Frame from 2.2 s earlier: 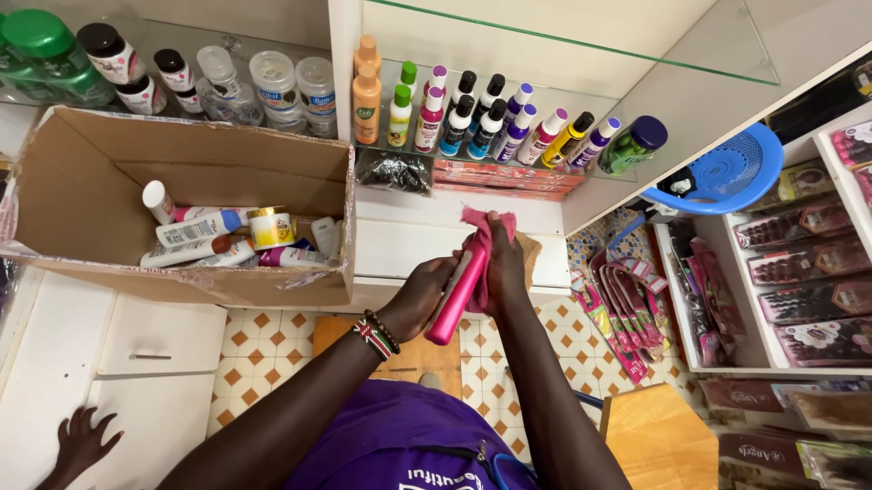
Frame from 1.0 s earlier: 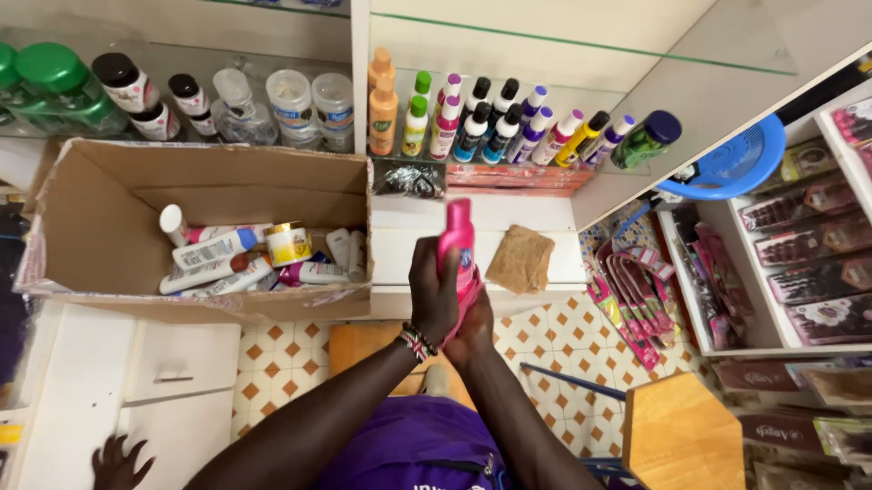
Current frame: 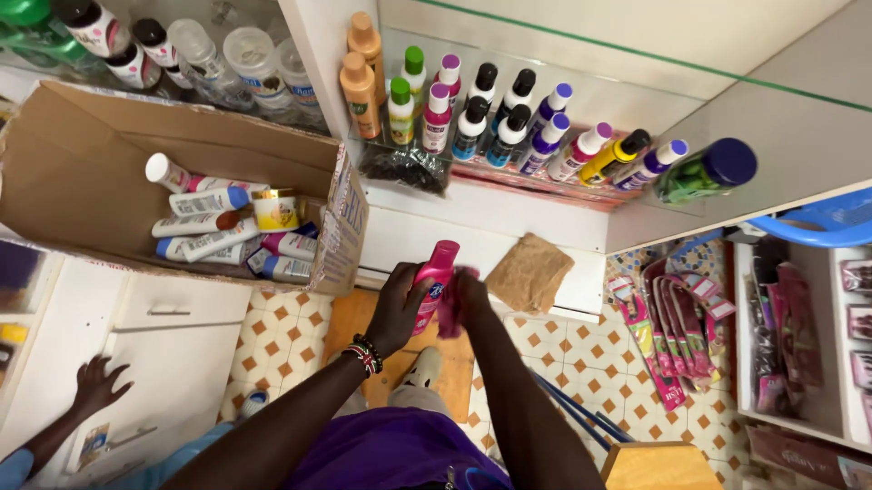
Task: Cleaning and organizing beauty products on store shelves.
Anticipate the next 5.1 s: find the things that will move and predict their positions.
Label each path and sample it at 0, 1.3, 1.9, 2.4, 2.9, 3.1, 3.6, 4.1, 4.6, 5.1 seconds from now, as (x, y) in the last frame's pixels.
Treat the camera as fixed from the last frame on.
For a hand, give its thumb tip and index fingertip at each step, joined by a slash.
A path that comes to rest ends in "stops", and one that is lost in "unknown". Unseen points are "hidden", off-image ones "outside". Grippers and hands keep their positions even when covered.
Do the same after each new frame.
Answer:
pink Zoe lotion bottle: (432, 283) (465, 251) outside hidden hidden hidden hidden hidden hidden hidden
pink cleaning cloth: (452, 302) (401, 304) (401, 304) hidden hidden hidden hidden hidden hidden hidden
left hand: (430, 280)/(430, 268) (471, 192)/(500, 172) (687, 60)/outside unknown
right hand: (457, 276)/(456, 282) (467, 254)/(482, 218) (723, 99)/(754, 38) unknown

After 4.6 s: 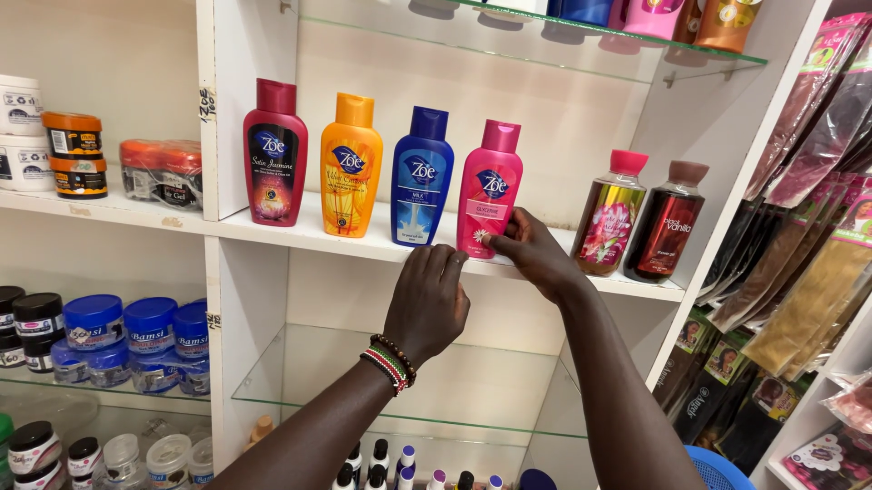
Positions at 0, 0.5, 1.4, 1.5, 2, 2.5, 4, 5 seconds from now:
left hand: (456, 286)/(461, 256) (457, 290)/(462, 257) (459, 291)/(462, 256) (459, 291)/(464, 255) (458, 296)/(463, 257) (442, 310)/(460, 257) (422, 356)/(433, 309) outside
right hand: (484, 236)/(486, 216) (483, 237)/(486, 217) (485, 239)/(488, 219) (485, 238)/(488, 220) (484, 238)/(490, 219) (481, 239)/(491, 218) (507, 295)/(522, 271) (181, 476)/(197, 454)

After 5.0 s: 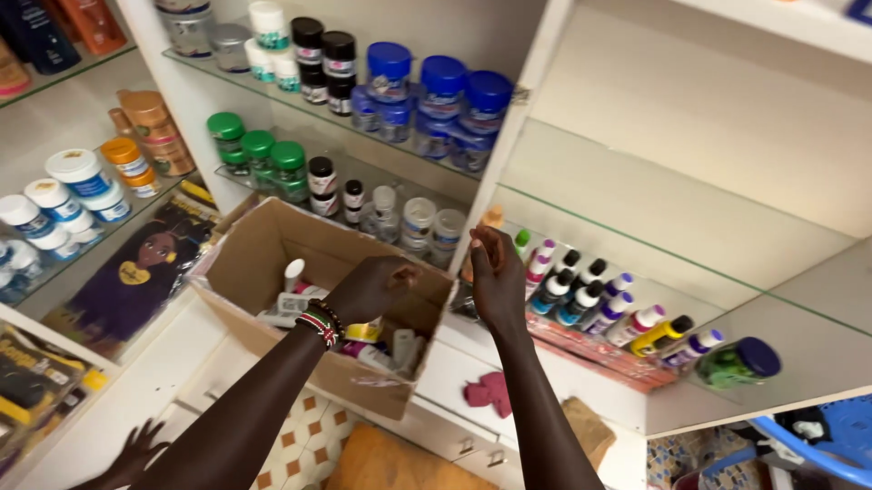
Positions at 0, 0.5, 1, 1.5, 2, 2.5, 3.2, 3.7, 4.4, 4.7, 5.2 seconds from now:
blue Zoe lotion bottle: hidden hidden hidden hidden hidden hidden (347, 302) (365, 288) (440, 342) (480, 391) (509, 432)
left hand: (407, 284)/(417, 273) (323, 288)/(333, 280) (307, 291)/(319, 286) (330, 303)/(334, 301) (342, 326)/(338, 331) (358, 333)/(353, 339) (339, 291)/(334, 299) (365, 270)/(377, 295) (443, 329)/(457, 354) (484, 376)/(491, 391) (513, 412)/(519, 427)
right hand: (477, 240)/(480, 228) (393, 253)/(396, 245) (382, 276)/(386, 271) (386, 316)/(385, 315) (339, 360)/(340, 333) (330, 342)/(335, 336) (342, 312)/(346, 295) (356, 296)/(361, 266) (401, 387)/(414, 365) (475, 425)/(483, 411) (536, 456)/(536, 447)

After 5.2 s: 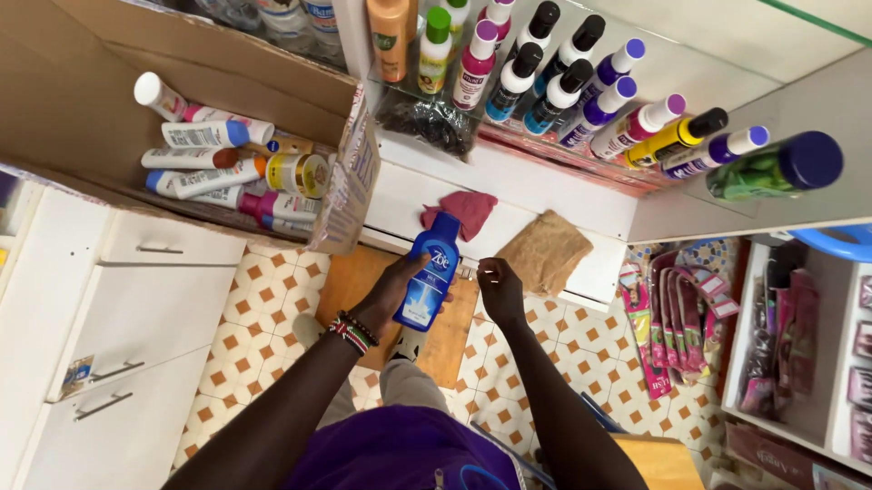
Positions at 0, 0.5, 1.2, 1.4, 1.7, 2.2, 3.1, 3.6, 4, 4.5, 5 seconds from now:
pink cleaning cloth: (463, 212) (452, 214) (488, 266) (469, 316) (478, 301) (476, 331) (555, 349) (507, 352) (529, 339) (478, 364) (487, 340)
blue Zoe lotion bottle: (428, 274) (433, 266) (434, 272) (448, 285) (441, 327) (457, 336) (501, 314) (528, 300) (507, 340) (505, 296) (482, 266)
left hand: (428, 253)/(444, 261) (433, 247)/(445, 252) (429, 254)/(445, 252) (439, 258)/(470, 275) (443, 281)/(484, 300) (439, 314)/(464, 340) (548, 358)/(558, 317) (519, 296)/(545, 294) (509, 306)/(547, 303) (486, 273)/(487, 304) (493, 280)/(509, 271)
right hand: (481, 272)/(482, 262) (466, 234)/(467, 218) (486, 270)/(499, 253) (461, 291)/(472, 281) (454, 309)/(474, 284) (492, 286)/(555, 285) (554, 297)/(564, 291) (536, 298)/(590, 292) (583, 291)/(586, 260) (523, 302)/(568, 279) (522, 335)/(519, 310)

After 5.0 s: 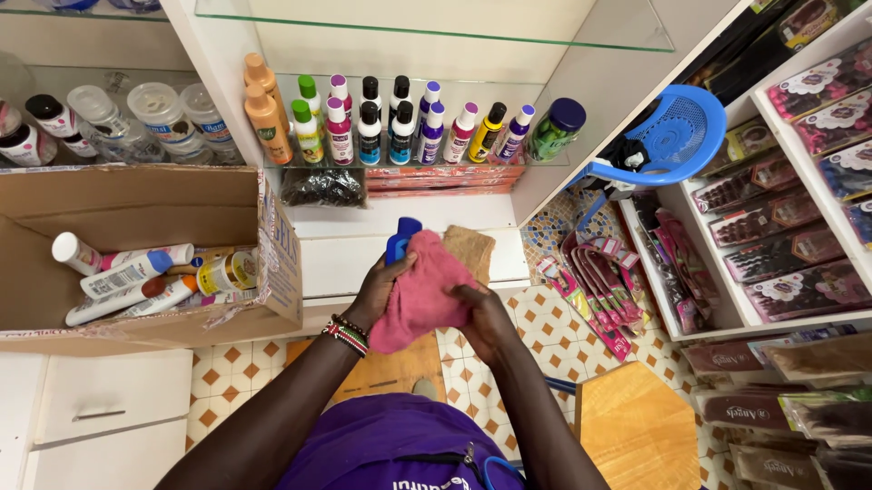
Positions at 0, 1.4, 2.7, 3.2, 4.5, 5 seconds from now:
pink cleaning cloth: (421, 293) (429, 266) (412, 269) (389, 274) (412, 286) (424, 285)
blue Zoe lotion bottle: (401, 252) (426, 308) (435, 253) (414, 234) (396, 234) (404, 265)
left hand: (411, 255)/(423, 250) (421, 253)/(446, 238) (431, 306)/(433, 288) (440, 282)/(433, 257) (414, 268)/(416, 251) (385, 248)/(426, 256)
right hand: (450, 288)/(444, 276) (447, 237)/(464, 224) (384, 296)/(385, 267) (435, 301)/(411, 266) (457, 301)/(446, 295) (437, 254)/(445, 247)

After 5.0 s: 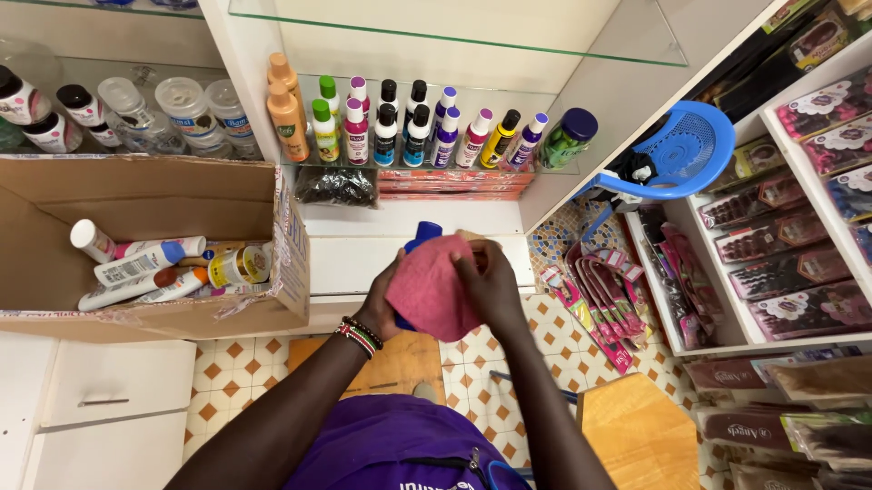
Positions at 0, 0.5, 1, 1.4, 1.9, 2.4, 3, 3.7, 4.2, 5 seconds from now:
pink cleaning cloth: (436, 286) (454, 247) (449, 238) (449, 243) (462, 266) (477, 274) (443, 256) (439, 288) (455, 269) (449, 266)
blue Zoe lotion bottle: (416, 265) (435, 308) (427, 295) (421, 291) (440, 279) (447, 311) (437, 296) (443, 261) (445, 318) (442, 297)
left hand: (398, 249)/(437, 258) (409, 259)/(450, 263) (405, 253)/(448, 255) (401, 245)/(442, 247) (425, 243)/(444, 235) (452, 270)/(464, 283) (420, 244)/(465, 248) (426, 253)/(468, 264) (436, 267)/(459, 266) (412, 245)/(464, 248)
right hand: (450, 255)/(458, 250) (431, 261)/(437, 237) (431, 261)/(438, 231) (434, 257)/(442, 230) (459, 254)/(480, 234) (485, 237)/(472, 244) (446, 238)/(473, 219) (450, 266)/(474, 254) (458, 250)/(469, 248) (448, 248)/(471, 229)

